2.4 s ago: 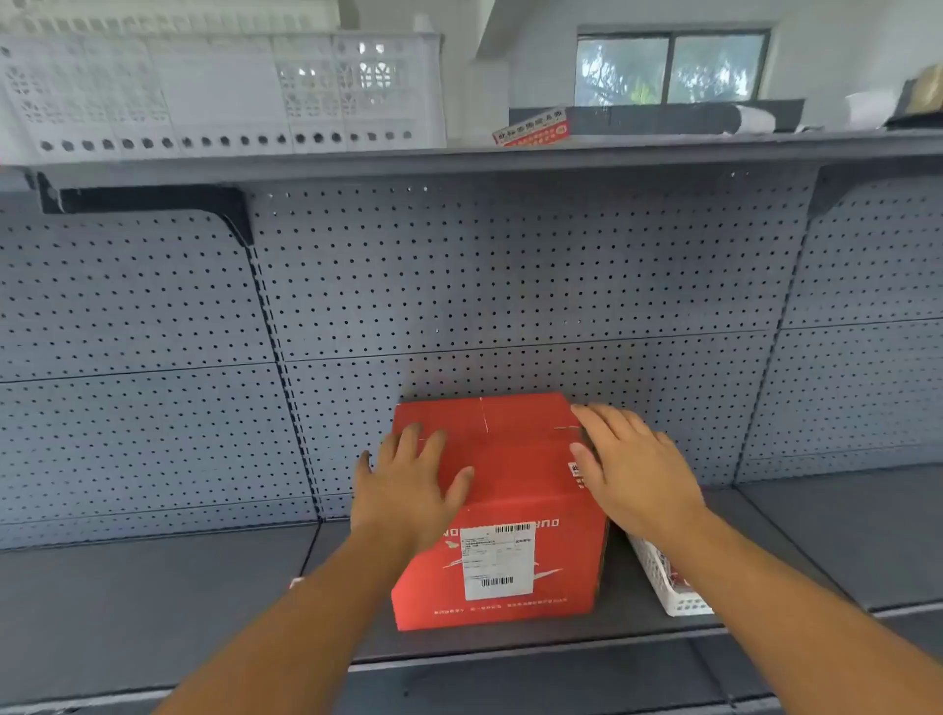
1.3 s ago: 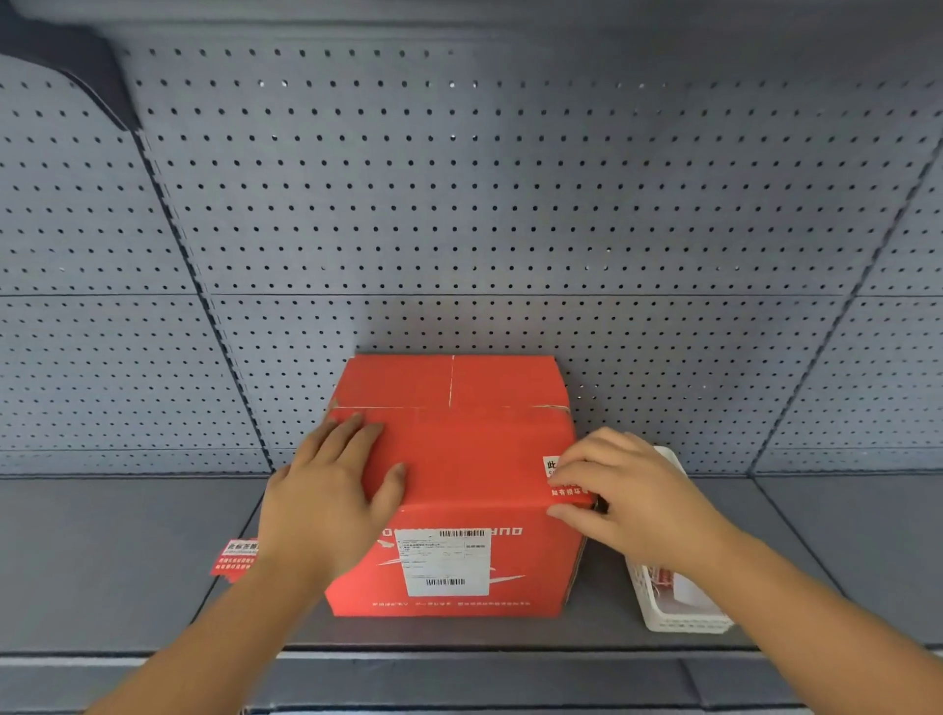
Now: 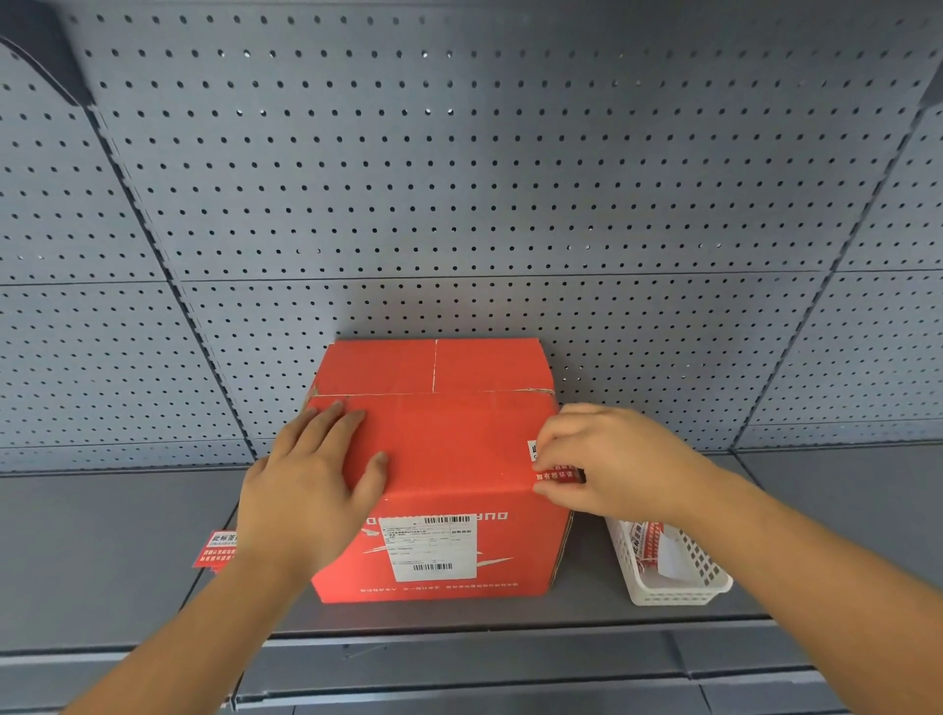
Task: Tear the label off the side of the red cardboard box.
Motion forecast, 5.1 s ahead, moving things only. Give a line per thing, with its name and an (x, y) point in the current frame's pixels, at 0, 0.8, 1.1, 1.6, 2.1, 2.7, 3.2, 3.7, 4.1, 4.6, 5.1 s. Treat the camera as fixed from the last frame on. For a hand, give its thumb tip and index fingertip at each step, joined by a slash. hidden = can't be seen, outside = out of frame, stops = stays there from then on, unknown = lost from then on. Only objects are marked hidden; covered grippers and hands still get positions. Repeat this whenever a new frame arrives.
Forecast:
red and white seal label: (553, 463) (553, 463) (536, 453) (534, 452) (537, 455) (550, 463) (539, 456) (534, 450) (556, 453) (591, 449) (606, 460)
right hand: (536, 485)/(538, 478) (558, 480)/(549, 465) (543, 477)/(553, 492) (548, 477)/(549, 490) (553, 482)/(543, 482) (545, 490)/(539, 478) (548, 484)/(546, 480) (546, 467)/(559, 481) (574, 449)/(576, 463) (620, 449)/(630, 463) (644, 466)/(641, 477)

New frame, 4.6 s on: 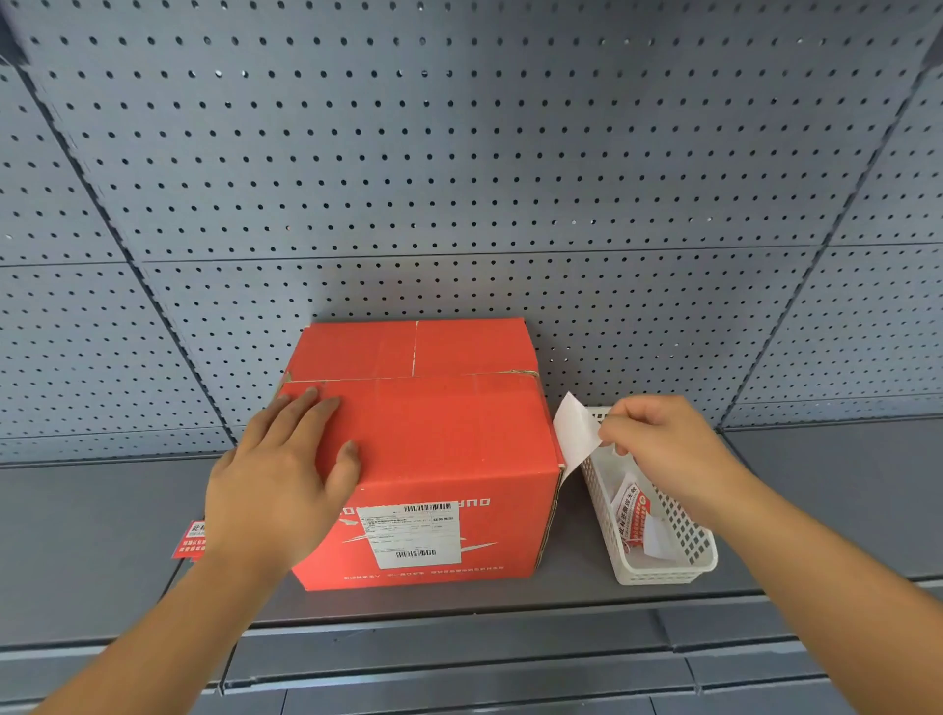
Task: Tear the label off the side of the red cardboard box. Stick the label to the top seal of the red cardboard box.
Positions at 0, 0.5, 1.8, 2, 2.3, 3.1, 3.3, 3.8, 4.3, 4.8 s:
red and white seal label: (576, 432) (592, 443) (427, 335) (397, 337) (388, 347) (409, 331) (414, 342) (413, 365) stops
left hand: (351, 442)/(334, 404) (352, 445)/(335, 406) (411, 338)/(429, 352) (393, 334)/(404, 362) (369, 345)/(383, 343) (382, 318)/(383, 304) (384, 326)/(394, 312) (385, 354)/(400, 341) (388, 362)/(406, 355) (378, 373)/(417, 368)
right hand: (605, 432)/(615, 446) (630, 449)/(626, 461) (456, 346)/(455, 360) (401, 369)/(412, 375) (426, 339)/(432, 322) (441, 311)/(439, 333) (442, 327)/(449, 349) (444, 351)/(449, 367) (439, 361)/(450, 371) (417, 376)/(410, 349)

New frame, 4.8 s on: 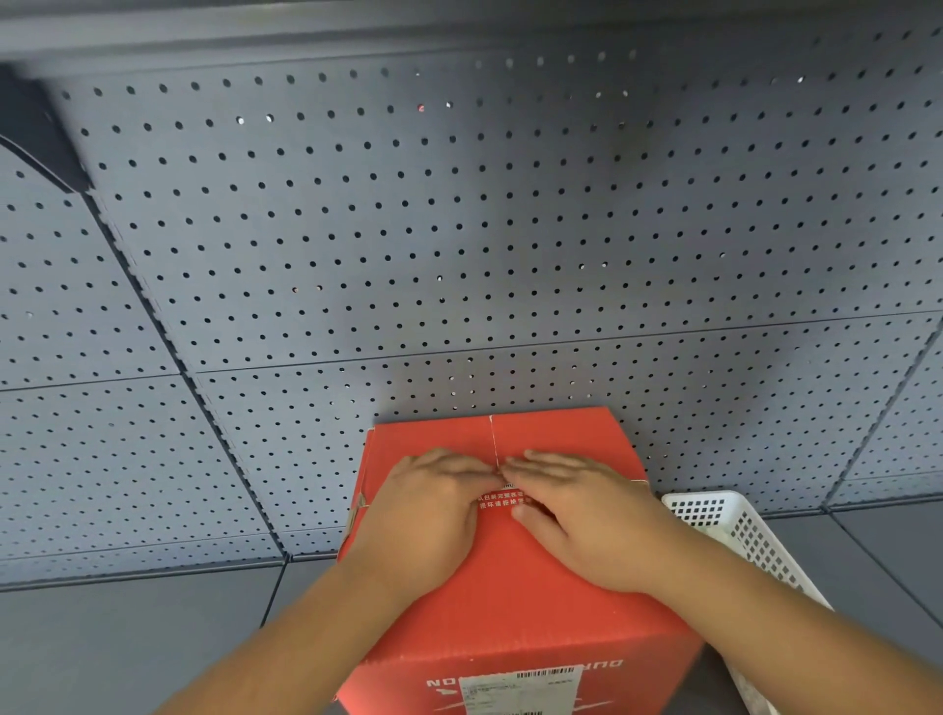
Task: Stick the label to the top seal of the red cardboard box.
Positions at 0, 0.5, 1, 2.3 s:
left hand: (468, 499)/(507, 485) (508, 542)/(483, 461) (514, 550)/(509, 469) (442, 562)/(449, 541)
right hand: (514, 501)/(496, 461) (529, 522)/(537, 454) (528, 546)/(519, 468) (561, 543)/(553, 514)

